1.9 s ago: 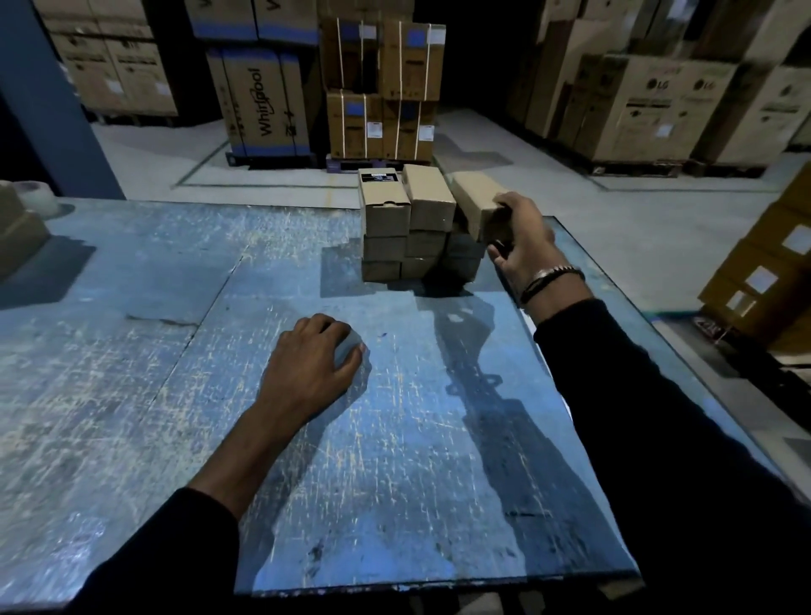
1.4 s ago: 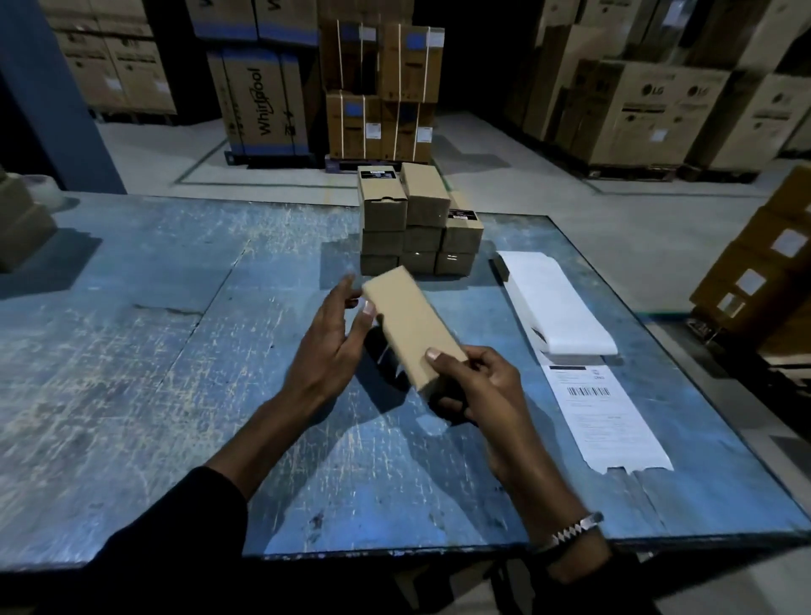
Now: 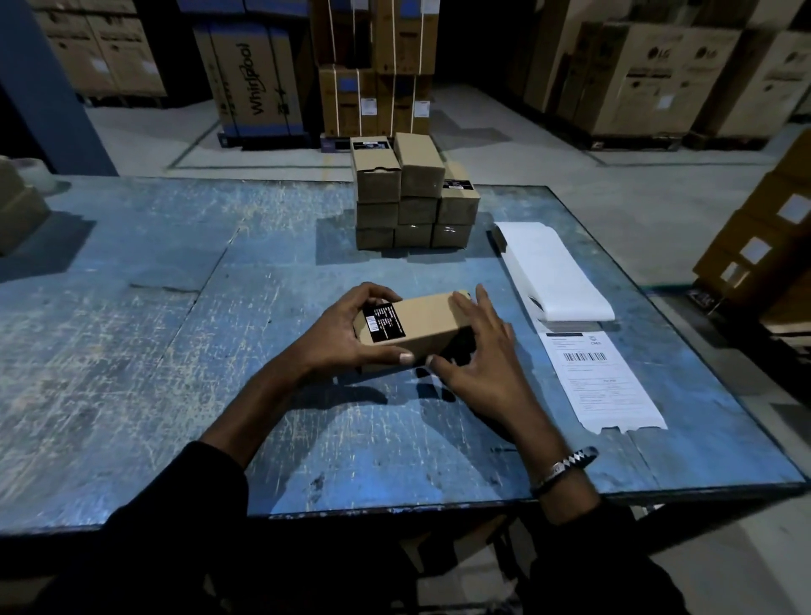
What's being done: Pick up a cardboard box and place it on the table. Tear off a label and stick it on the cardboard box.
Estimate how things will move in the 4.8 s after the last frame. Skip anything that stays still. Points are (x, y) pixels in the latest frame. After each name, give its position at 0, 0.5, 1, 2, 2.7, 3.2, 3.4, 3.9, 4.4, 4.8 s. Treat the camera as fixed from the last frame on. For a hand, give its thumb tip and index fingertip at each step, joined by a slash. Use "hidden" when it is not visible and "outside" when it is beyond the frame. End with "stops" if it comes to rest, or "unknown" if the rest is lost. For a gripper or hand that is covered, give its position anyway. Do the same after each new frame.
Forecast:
small brown cardboard box with black sticker: (412, 327) (422, 333) (418, 343) stops
white shipping label with barcode: (598, 378) (598, 378) (605, 408) (629, 475) (630, 474) (628, 471) stops
folded white strip of label backing paper: (555, 275) (555, 275) (555, 275) (579, 335) stops
left hand: (406, 355)/(398, 302) (413, 344)/(396, 303) (569, 403)/(558, 375) (621, 561)/(612, 544) (625, 557)/(635, 556) (628, 552)/(623, 545) (622, 550)/(617, 543) (627, 551)/(621, 545) (616, 548)/(621, 552) (608, 559)/(611, 537)
right hand: (432, 360)/(450, 295) (513, 334)/(525, 301) (589, 426)/(579, 394) (641, 575)/(611, 487) (646, 555)/(627, 523) (643, 544)/(628, 537) (648, 549)/(628, 531) (646, 548)/(629, 532) (642, 536)/(640, 533) (646, 543)/(637, 534)

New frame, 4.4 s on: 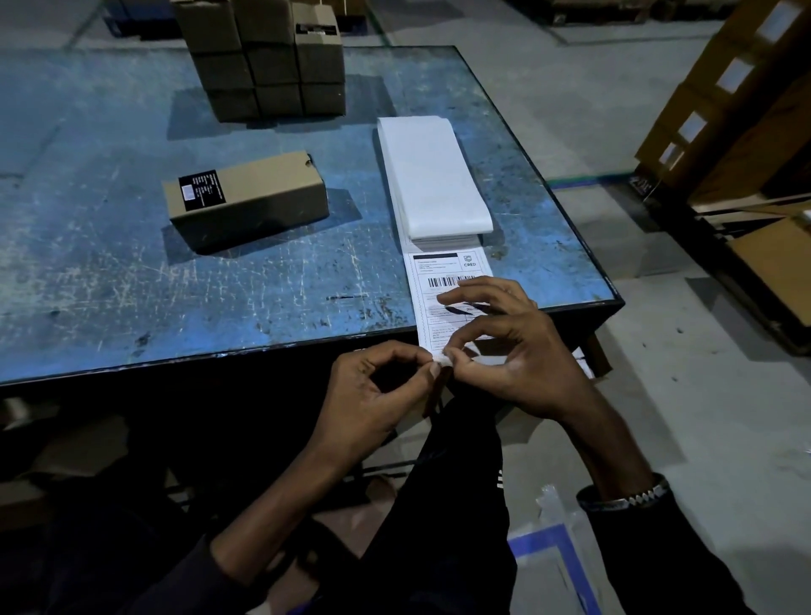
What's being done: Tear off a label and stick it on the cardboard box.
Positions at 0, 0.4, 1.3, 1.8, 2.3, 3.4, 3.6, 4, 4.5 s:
right hand: (452, 353)/(450, 351) (451, 357)/(447, 352) (441, 357)/(438, 356) (447, 356)/(440, 353) (449, 371)/(444, 371) (456, 352)/(448, 344) (453, 354)/(445, 345) (445, 358)/(440, 350) (440, 365)/(442, 353)

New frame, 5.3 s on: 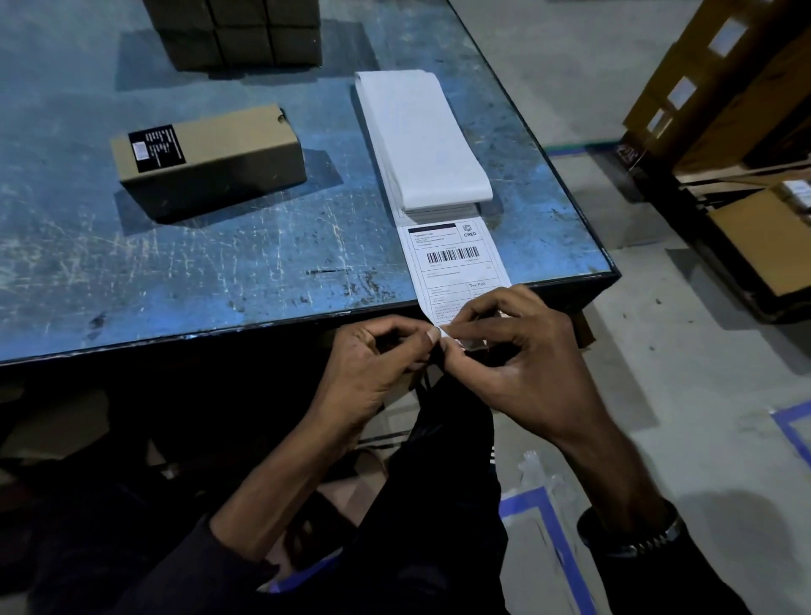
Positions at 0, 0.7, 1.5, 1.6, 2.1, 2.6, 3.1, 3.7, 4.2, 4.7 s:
white shipping label with barcode: (456, 271) (463, 274) (459, 273) (458, 273) (461, 272) (483, 251) (486, 203) (494, 193) (501, 175) (546, 137)
left hand: (431, 334)/(440, 340) (440, 343)/(441, 349) (434, 344)/(434, 353) (432, 340)/(429, 355) (466, 359)/(455, 315) (437, 333)/(450, 328) (475, 359)/(460, 331) (472, 302)/(479, 259) (507, 275)/(497, 251) (492, 262)/(485, 260)
right hand: (446, 342)/(446, 335) (454, 337)/(456, 341) (490, 270)/(487, 275) (486, 269)/(482, 271) (487, 274)/(485, 282) (524, 207)/(521, 221) (532, 136)/(526, 150) (535, 114)/(531, 131) (536, 87)/(527, 107) (609, 38)/(595, 66)

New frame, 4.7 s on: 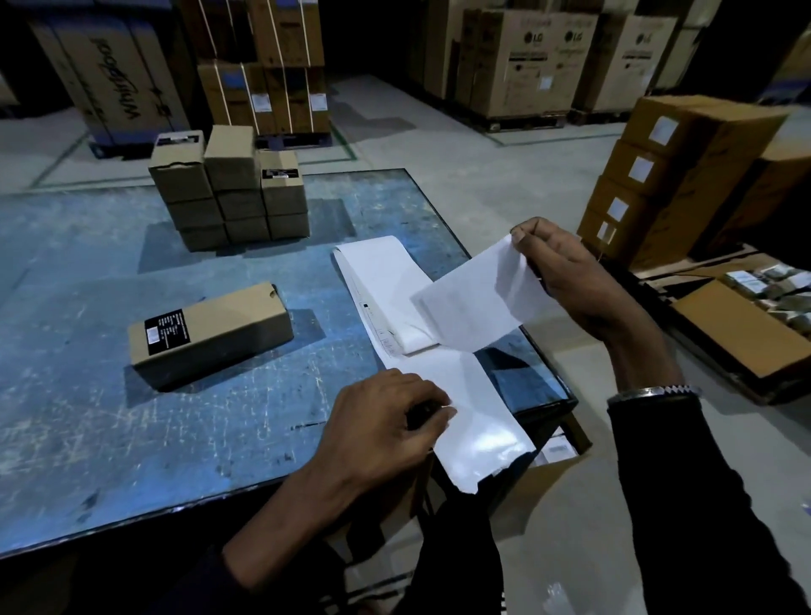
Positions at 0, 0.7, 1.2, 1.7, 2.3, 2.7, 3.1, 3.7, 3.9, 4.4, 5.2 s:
white shipping label with barcode: (484, 298) (412, 274) (264, 314) (199, 294) (242, 303) (234, 309) (231, 313) (231, 316) (230, 317) (234, 319) (240, 326)
left hand: (453, 407)/(449, 404) (332, 287)/(367, 326) (190, 288)/(209, 309) (138, 260)/(161, 273) (192, 273)/(204, 278) (185, 284)/(195, 293) (185, 285)/(194, 298) (187, 290)/(194, 302) (187, 292)/(194, 303) (189, 293)/(194, 307) (191, 296)/(194, 313)
right hand: (515, 231)/(509, 250) (455, 231)/(451, 246) (274, 344)/(273, 346) (236, 321)/(254, 307) (279, 326)/(299, 302) (276, 328)/(294, 302) (271, 331)/(289, 304) (272, 333)/(286, 306) (271, 332)/(284, 306) (276, 331)/(290, 305) (287, 335)/(295, 321)

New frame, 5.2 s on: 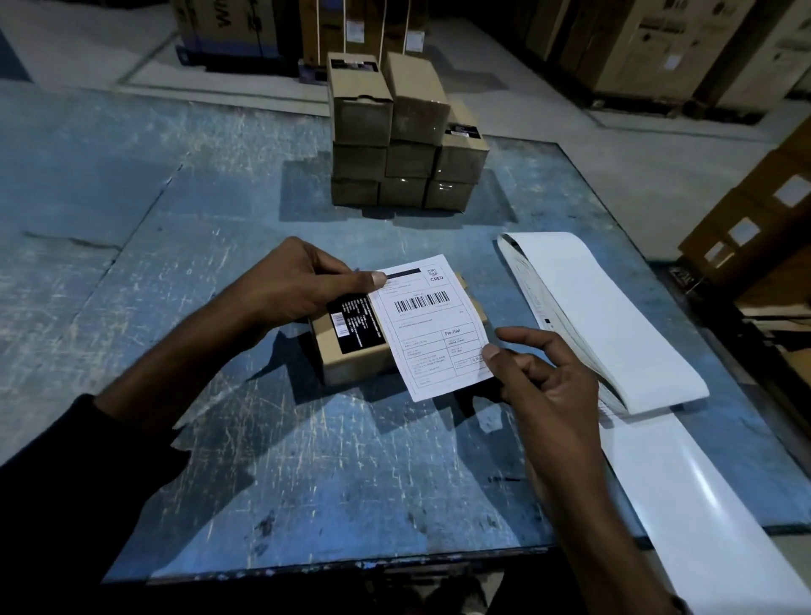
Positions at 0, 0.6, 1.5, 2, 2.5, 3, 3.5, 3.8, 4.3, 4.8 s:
small brown cardboard box with black sticker: (383, 337) (393, 334) (396, 335) (400, 335) (397, 339) (384, 339) (396, 336) (393, 337) (400, 328) (410, 275)
white shipping label with barcode: (430, 327) (436, 324) (423, 323) (442, 312) (425, 326) (432, 305) (425, 327) (436, 310) (428, 324) (447, 279)
left hand: (379, 277)/(372, 297) (379, 332)/(361, 315) (362, 309)/(357, 314) (354, 313)/(352, 317) (360, 313)/(360, 314) (357, 314)/(359, 313) (361, 316)/(363, 314) (358, 312)/(365, 311) (405, 350)/(396, 298) (387, 324)/(380, 232)
right hand: (489, 353)/(497, 336) (510, 341)/(514, 334) (431, 329)/(438, 272) (329, 337)/(355, 273) (435, 327)/(452, 271) (353, 336)/(373, 274) (421, 295)/(446, 246) (370, 348)/(376, 283) (442, 293)/(456, 257) (458, 209)/(437, 228)

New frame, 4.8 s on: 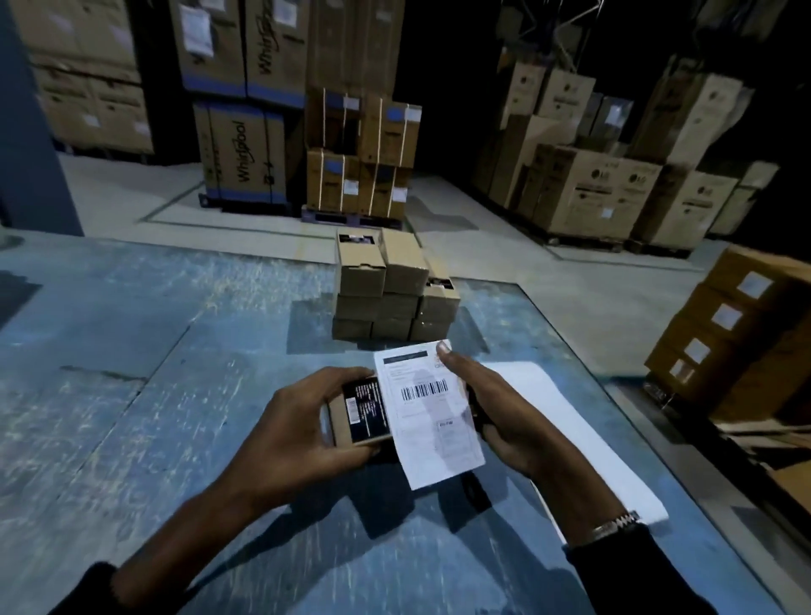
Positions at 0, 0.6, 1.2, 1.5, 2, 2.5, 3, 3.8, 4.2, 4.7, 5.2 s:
small brown cardboard box with black sticker: (398, 406) (380, 337) (367, 350) (369, 354) (367, 353) (375, 352) (373, 358) (382, 375) (384, 396) (390, 391) (384, 383)
white shipping label with barcode: (428, 412) (402, 357) (385, 376) (387, 385) (385, 386) (392, 384) (396, 385) (410, 403) (411, 415) (424, 370) (409, 331)
left hand: (379, 453)/(375, 374) (377, 325)/(315, 272) (369, 346)/(311, 308) (373, 340)/(307, 313) (360, 328)/(311, 312) (359, 334)/(338, 321) (328, 338)/(325, 309) (392, 381)/(380, 348) (358, 444)/(385, 346) (369, 412)/(381, 356) (353, 389)/(361, 348)
right hand: (435, 356)/(420, 368) (422, 316)/(423, 307) (381, 343)/(414, 311) (403, 338)/(419, 317) (402, 339)/(407, 338) (405, 333)/(412, 335) (442, 336)/(419, 331) (447, 329)/(420, 354) (434, 328)/(411, 365) (444, 334)/(412, 348) (433, 410)/(423, 344)

